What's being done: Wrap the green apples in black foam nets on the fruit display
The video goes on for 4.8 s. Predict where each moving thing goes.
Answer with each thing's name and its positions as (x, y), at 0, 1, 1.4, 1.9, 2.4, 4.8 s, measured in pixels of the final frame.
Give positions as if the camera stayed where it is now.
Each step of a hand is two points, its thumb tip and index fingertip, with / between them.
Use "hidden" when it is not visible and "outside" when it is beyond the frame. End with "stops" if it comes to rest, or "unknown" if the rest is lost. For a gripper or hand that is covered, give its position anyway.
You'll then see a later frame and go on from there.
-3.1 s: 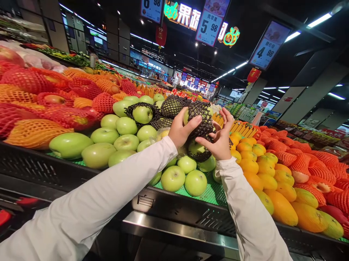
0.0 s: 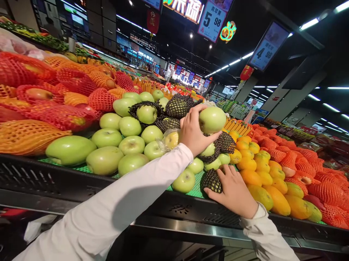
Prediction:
round green apple: (212, 120) (251, 129) (250, 132) (243, 126) (228, 125) (215, 121)
black foam net: hidden hidden hidden (197, 106) (214, 118) (221, 128)
left hand: (219, 132)/(207, 109) (211, 139)/(207, 134) (210, 121)/(207, 123) (208, 122)/(201, 118) (216, 120)/(212, 117) (225, 127)/(212, 113)
right hand: (206, 188)/(216, 175) (256, 120)/(255, 124) (237, 129)/(256, 129) (230, 129)/(249, 119) (215, 128)/(231, 117) unknown

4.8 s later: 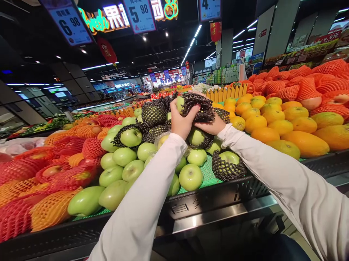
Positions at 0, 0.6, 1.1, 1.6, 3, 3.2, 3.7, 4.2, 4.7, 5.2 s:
round green apple: (184, 106) (179, 106) (178, 106) (178, 105) (181, 106) (186, 108) (192, 105) (200, 101) (208, 96) (208, 97)
black foam net: (198, 108) (193, 105) (194, 105) (195, 107) (188, 106) (189, 108) (195, 106) (207, 101) (208, 97) (208, 97)
left hand: (199, 105)/(183, 99) (194, 104)/(177, 99) (193, 104)/(174, 99) (193, 104)/(173, 98) (182, 97)/(177, 100) (183, 97)/(182, 102) (182, 97)/(184, 104) (203, 105)/(194, 107) (205, 108)/(192, 106) (193, 107)/(191, 106)

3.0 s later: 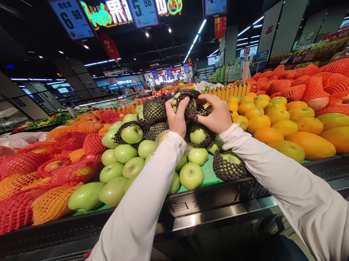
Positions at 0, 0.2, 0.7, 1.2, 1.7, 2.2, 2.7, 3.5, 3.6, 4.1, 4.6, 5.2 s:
round green apple: (183, 103) (188, 105) (195, 102) (203, 98) (211, 94) (211, 94) (197, 101) (189, 105) (188, 105) (192, 107) stops
black foam net: (190, 104) (192, 105) (198, 103) (211, 98) (211, 95) (211, 94) (195, 100) (185, 101) (184, 101) (190, 103) stops
left hand: (185, 94)/(179, 97) (186, 93)/(185, 100) (184, 94)/(186, 101) (206, 103)/(196, 105) (208, 106)/(195, 104) (195, 104)/(193, 103) (201, 102)/(190, 96) unknown

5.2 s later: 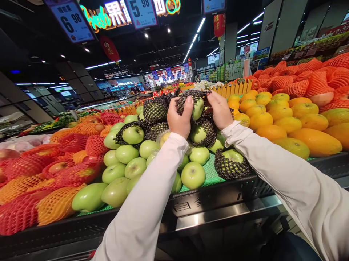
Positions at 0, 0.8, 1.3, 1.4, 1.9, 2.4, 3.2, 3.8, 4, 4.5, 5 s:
round green apple: (193, 106) (189, 109) (185, 107) (185, 107) (184, 107) (184, 107) hidden hidden hidden hidden hidden
black foam net: (191, 102) (190, 108) (185, 106) (185, 106) (184, 107) (184, 107) hidden hidden hidden hidden hidden
black foam net: hidden hidden hidden hidden hidden hidden (199, 87) (213, 91) (215, 76) (198, 87) (185, 99)
black foam net: hidden hidden hidden hidden hidden hidden (192, 89) (179, 101) (180, 106) (183, 110) (186, 130)
left hand: (189, 96)/(185, 101) (194, 115)/(185, 97) (187, 118)/(180, 102) (187, 118)/(179, 101) (167, 97)/(165, 88) (186, 84)/(170, 80) (185, 97)/(188, 87) (181, 115)/(180, 97) (179, 119)/(181, 111) (193, 128)/(188, 124) (189, 117)/(180, 91)
right hand: (208, 90)/(199, 96) (201, 94)/(195, 100) (189, 119)/(190, 124) (189, 118)/(190, 124) (188, 121)/(190, 125) (187, 125)/(191, 126) (199, 97)/(204, 90) (220, 87)/(217, 77) (215, 93)/(219, 74) (212, 93)/(202, 91) (195, 112)/(193, 102)

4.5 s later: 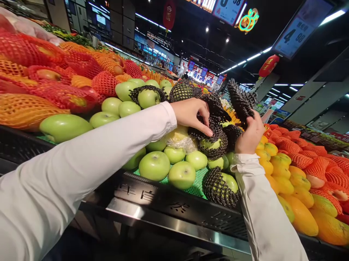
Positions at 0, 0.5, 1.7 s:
black foam net: (241, 103) (226, 104) (245, 107)
black foam net: (215, 112) (204, 131) (201, 140)
left hand: (213, 134)/(208, 128) (217, 123)/(225, 94) (212, 132)/(215, 126)
right hand: (249, 117)/(241, 108) (224, 121)/(229, 112) (256, 105)/(241, 104)

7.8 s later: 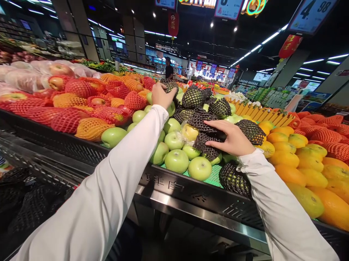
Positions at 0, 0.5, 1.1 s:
black foam net: (170, 88) (171, 89) (161, 95)
black foam net: (206, 122) (219, 110) (253, 113)
green apple: (169, 89) (170, 90) (161, 95)
left hand: (173, 90)/(165, 86) (174, 89)/(171, 90) (198, 88)/(195, 94)
right hand: (206, 143)/(204, 122) (222, 125)/(221, 109) (246, 111)/(255, 100)

